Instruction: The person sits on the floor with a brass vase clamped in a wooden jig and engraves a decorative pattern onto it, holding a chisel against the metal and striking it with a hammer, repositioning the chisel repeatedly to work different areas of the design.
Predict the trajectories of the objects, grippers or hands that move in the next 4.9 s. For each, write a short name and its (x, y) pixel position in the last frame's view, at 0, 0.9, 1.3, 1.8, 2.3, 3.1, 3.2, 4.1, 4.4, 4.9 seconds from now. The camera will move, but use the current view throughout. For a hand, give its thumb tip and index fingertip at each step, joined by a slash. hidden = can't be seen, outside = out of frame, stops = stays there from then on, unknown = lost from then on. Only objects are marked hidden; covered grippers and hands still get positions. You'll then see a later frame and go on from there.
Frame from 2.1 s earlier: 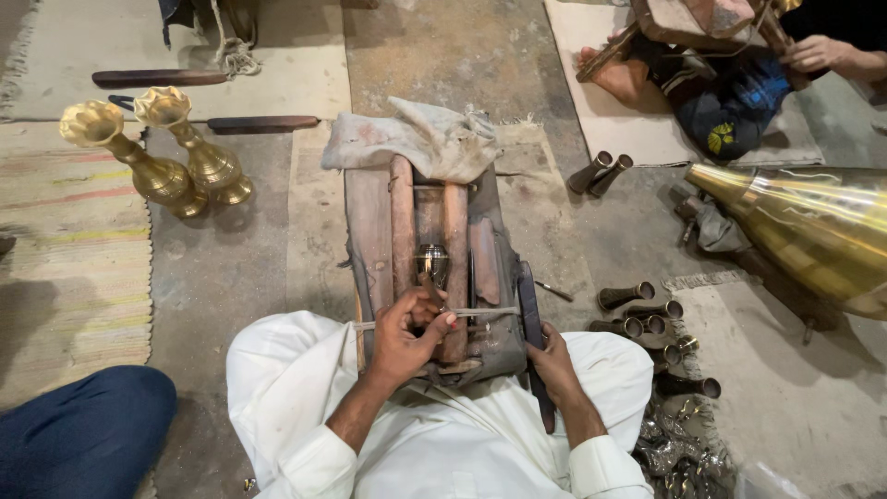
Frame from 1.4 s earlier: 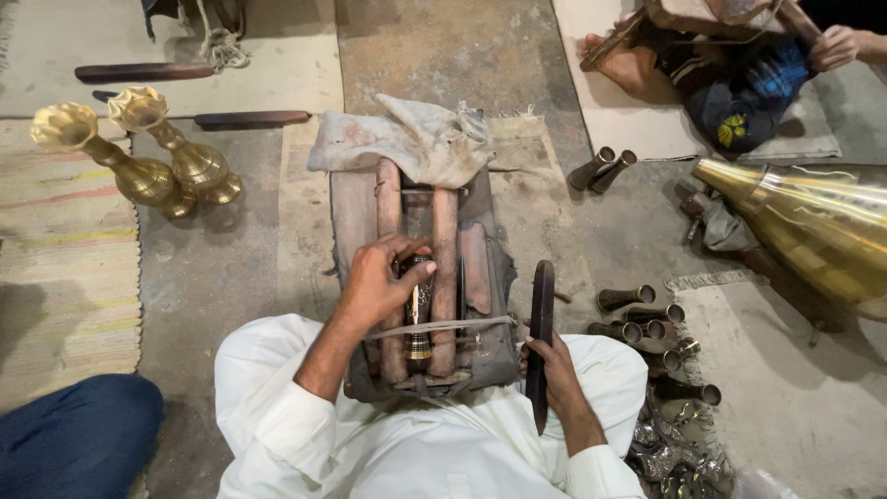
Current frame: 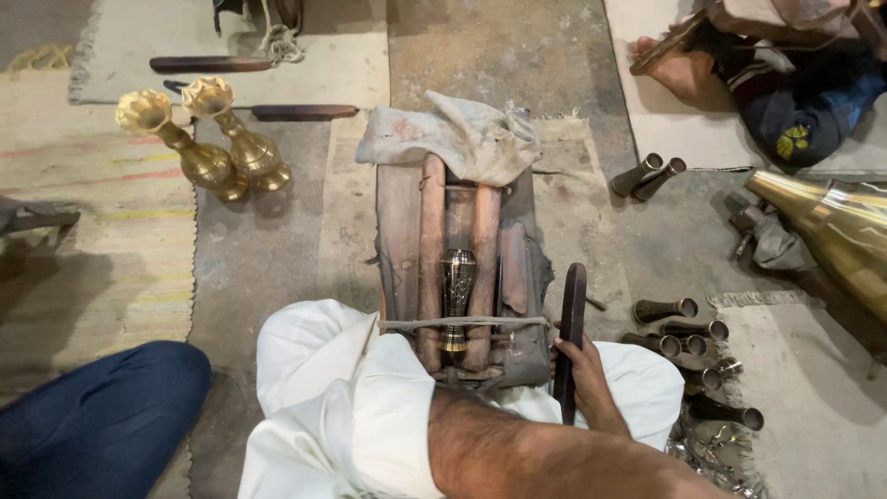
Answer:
dark wooden hammer stick: (570, 342) (582, 344) (598, 317) (632, 243) (602, 193) (561, 183) (596, 191) (591, 182) (599, 226) (624, 246)
small engraving chisel: hidden (427, 232) (485, 242) (486, 246) (467, 236) (453, 247) (453, 247) (457, 244) (454, 236) (484, 254)
left hand: (671, 468)/(722, 480) (444, 259)/(439, 229) (484, 265)/(481, 237) (480, 261)/(482, 238) (473, 252)/(461, 239) (470, 257)/(450, 249) (466, 257)/(447, 250) (470, 256)/(454, 245) (464, 245)/(452, 230) (469, 265)/(483, 243)
right hand: (551, 331)/(549, 313) (572, 332)/(561, 314) (582, 336)/(578, 302) (621, 257)/(605, 210) (586, 200)/(560, 171) (556, 189)/(532, 157) (575, 199)/(552, 179) (574, 191)/(548, 175) (606, 250)/(589, 211) (623, 253)/(611, 218)

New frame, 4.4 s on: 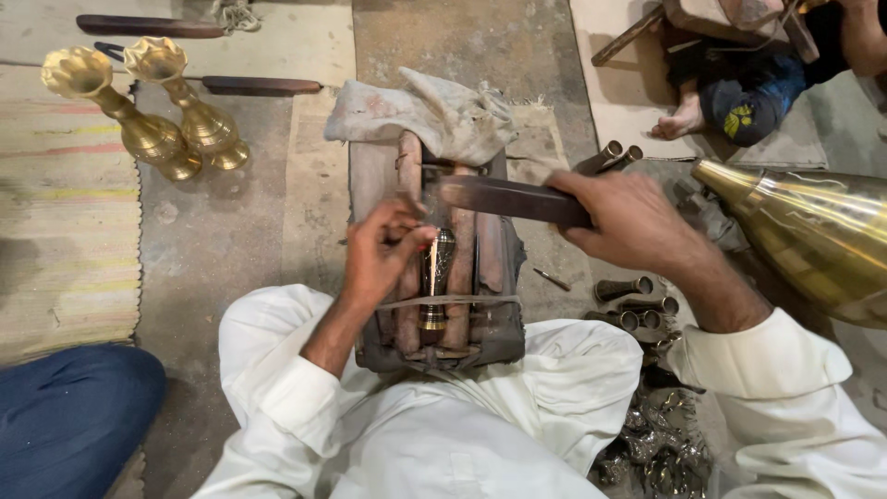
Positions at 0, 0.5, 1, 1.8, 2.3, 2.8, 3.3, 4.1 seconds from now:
dark wooden hammer stick: (561, 208) (585, 227) (555, 192) (503, 149) (478, 140) (499, 142) (482, 182) (507, 241)
small engraving chisel: (420, 219) (450, 237) (435, 224) (399, 229) (398, 237) (400, 239) (371, 232) (418, 220)
left hand: (430, 229)/(417, 213) (435, 249)/(449, 226) (430, 240)/(434, 213) (421, 236)/(403, 224) (424, 240)/(403, 237) (429, 239)/(406, 237) (399, 239)/(383, 222) (430, 248)/(421, 217)
right hand: (568, 231)/(552, 194) (584, 235)/(573, 201) (560, 207)/(550, 167) (477, 168)/(469, 145) (461, 176)/(443, 150) (466, 171)/(431, 131) (496, 205)/(480, 169) (497, 272)/(500, 246)

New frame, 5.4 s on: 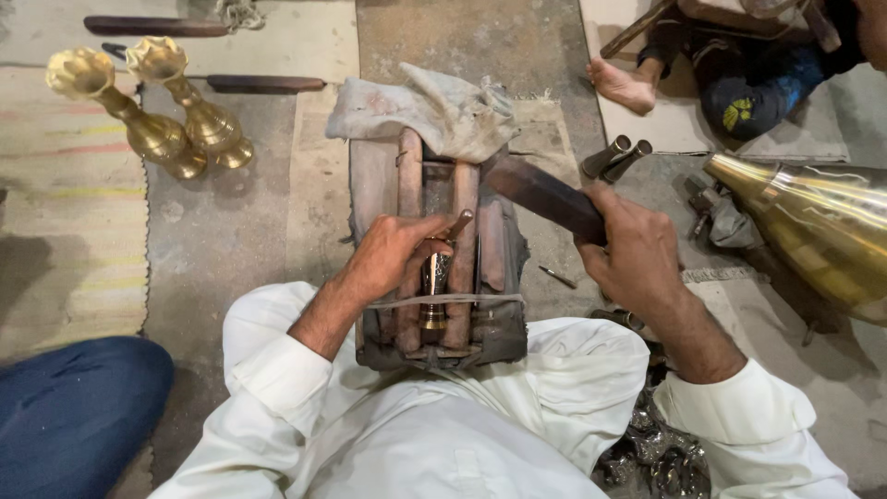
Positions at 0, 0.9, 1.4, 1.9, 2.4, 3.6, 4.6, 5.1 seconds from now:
dark wooden hammer stick: (579, 215) (551, 184) (499, 157) (445, 227) (513, 253) (577, 305) (562, 320) (490, 242)
small engraving chisel: (456, 230) (421, 230) (405, 229) (365, 254) (437, 226) (491, 255) (481, 266) (378, 229)
left hand: (441, 249)/(451, 222) (424, 244)/(423, 226) (428, 242)/(411, 230) (389, 262)/(375, 243) (437, 251)/(438, 224) (469, 266)/(492, 246) (455, 260)/(484, 257) (397, 254)/(389, 229)
right hand: (582, 238)/(582, 190) (549, 192)/(521, 162) (489, 166)/(469, 144) (419, 251)/(446, 228) (483, 271)/(492, 259) (557, 312)/(580, 282) (556, 337)/(572, 302) (466, 261)/(486, 244)

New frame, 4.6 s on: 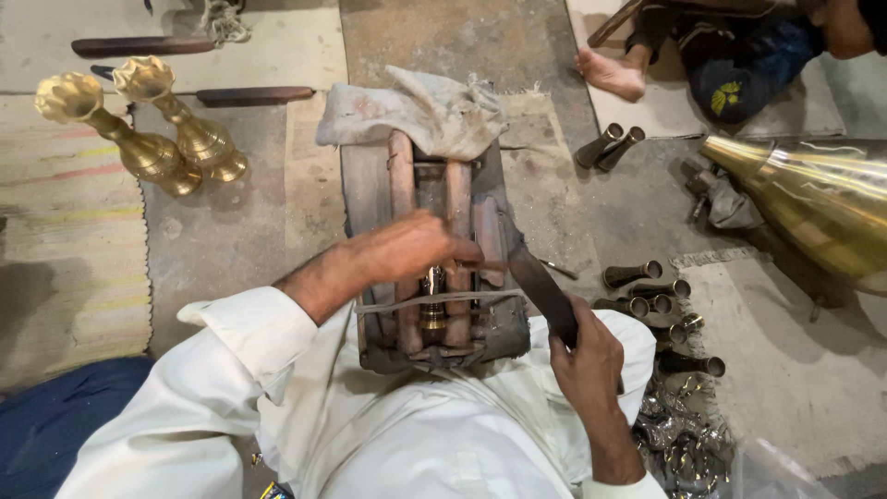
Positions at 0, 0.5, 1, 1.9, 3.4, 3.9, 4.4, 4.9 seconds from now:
dark wooden hammer stick: (559, 313) (482, 240) (472, 228) (542, 195) (571, 233) (529, 175) (556, 203) (578, 244)
small engraving chisel: (474, 265) (369, 235) (389, 235) (403, 252) (449, 240) (416, 229) (410, 233) (454, 240)
left hand: (448, 261)/(476, 255) (389, 258)/(380, 234) (411, 254)/(399, 231) (424, 252)/(406, 248) (438, 257)/(452, 225) (428, 247)/(416, 234) (422, 239)/(407, 228) (444, 257)/(446, 233)
right hand: (553, 331)/(567, 295) (458, 261)/(478, 242) (443, 244)/(441, 226) (512, 197)/(471, 172) (575, 248)/(566, 206) (529, 185)/(505, 152) (556, 219)/(529, 176) (576, 260)/(570, 216)

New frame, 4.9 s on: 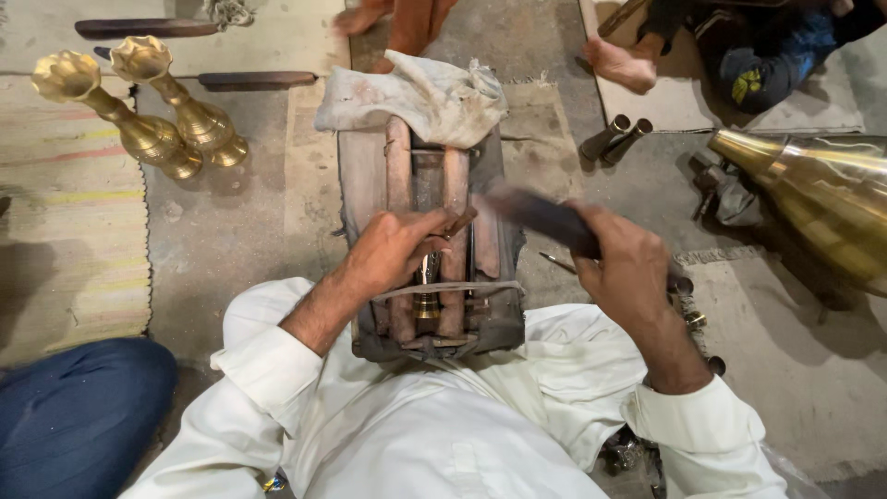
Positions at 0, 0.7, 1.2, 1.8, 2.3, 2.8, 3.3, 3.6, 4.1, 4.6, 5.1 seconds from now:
dark wooden hammer stick: (582, 236) (580, 268) (579, 278) (572, 206) (510, 156) (509, 147) (543, 192) (578, 205) (590, 244) (589, 275) (583, 265)
small engraving chisel: (456, 229) (476, 240) (468, 248) (438, 228) (416, 216) (411, 222) (438, 221) (443, 227) (465, 240) (466, 250) (450, 240)
left hand: (445, 247)/(448, 222) (453, 251)/(475, 233) (433, 255)/(469, 239) (433, 246)/(434, 217) (430, 239)/(418, 222) (429, 242)/(411, 229) (439, 244)/(433, 216) (444, 248)/(440, 223) (447, 254)/(459, 236) (451, 261)/(464, 244) (435, 256)/(451, 231)
right hand: (580, 252)/(574, 206) (576, 286)/(585, 250) (577, 291)/(580, 259) (574, 219)/(556, 179) (518, 171)/(487, 135) (518, 161)/(487, 126) (543, 211)/(526, 167) (578, 220)/(563, 179) (584, 259)/(587, 223) (589, 286)/(583, 251) (586, 279)/(569, 245)

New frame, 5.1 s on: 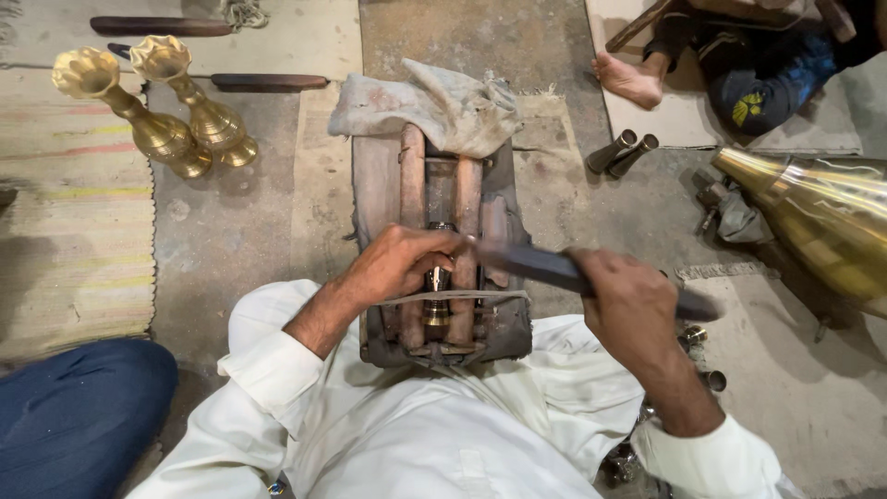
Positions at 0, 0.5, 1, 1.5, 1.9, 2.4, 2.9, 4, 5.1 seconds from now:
dark wooden hammer stick: (589, 276) (586, 223) (537, 175) (556, 195) (584, 219) (598, 255) (602, 225) (602, 261) (581, 276)
small engraving chisel: (459, 247) (442, 239) (423, 235) (423, 237) (451, 247) (473, 251) (448, 246) (475, 247) (458, 241)
left hand: (443, 262)/(460, 238) (438, 257)/(440, 230) (436, 256)/(423, 243) (437, 254)/(424, 241) (450, 263)/(447, 245) (452, 267)/(459, 252) (447, 265)/(446, 238) (461, 262)/(468, 245) (453, 265)/(457, 232)
right hand: (592, 289)/(577, 255) (569, 231)/(578, 195) (539, 179)/(510, 157) (557, 211)/(528, 177) (582, 228)/(561, 197) (599, 273)/(589, 235) (589, 238)/(599, 206) (597, 275)/(588, 234) (570, 292)/(580, 265)

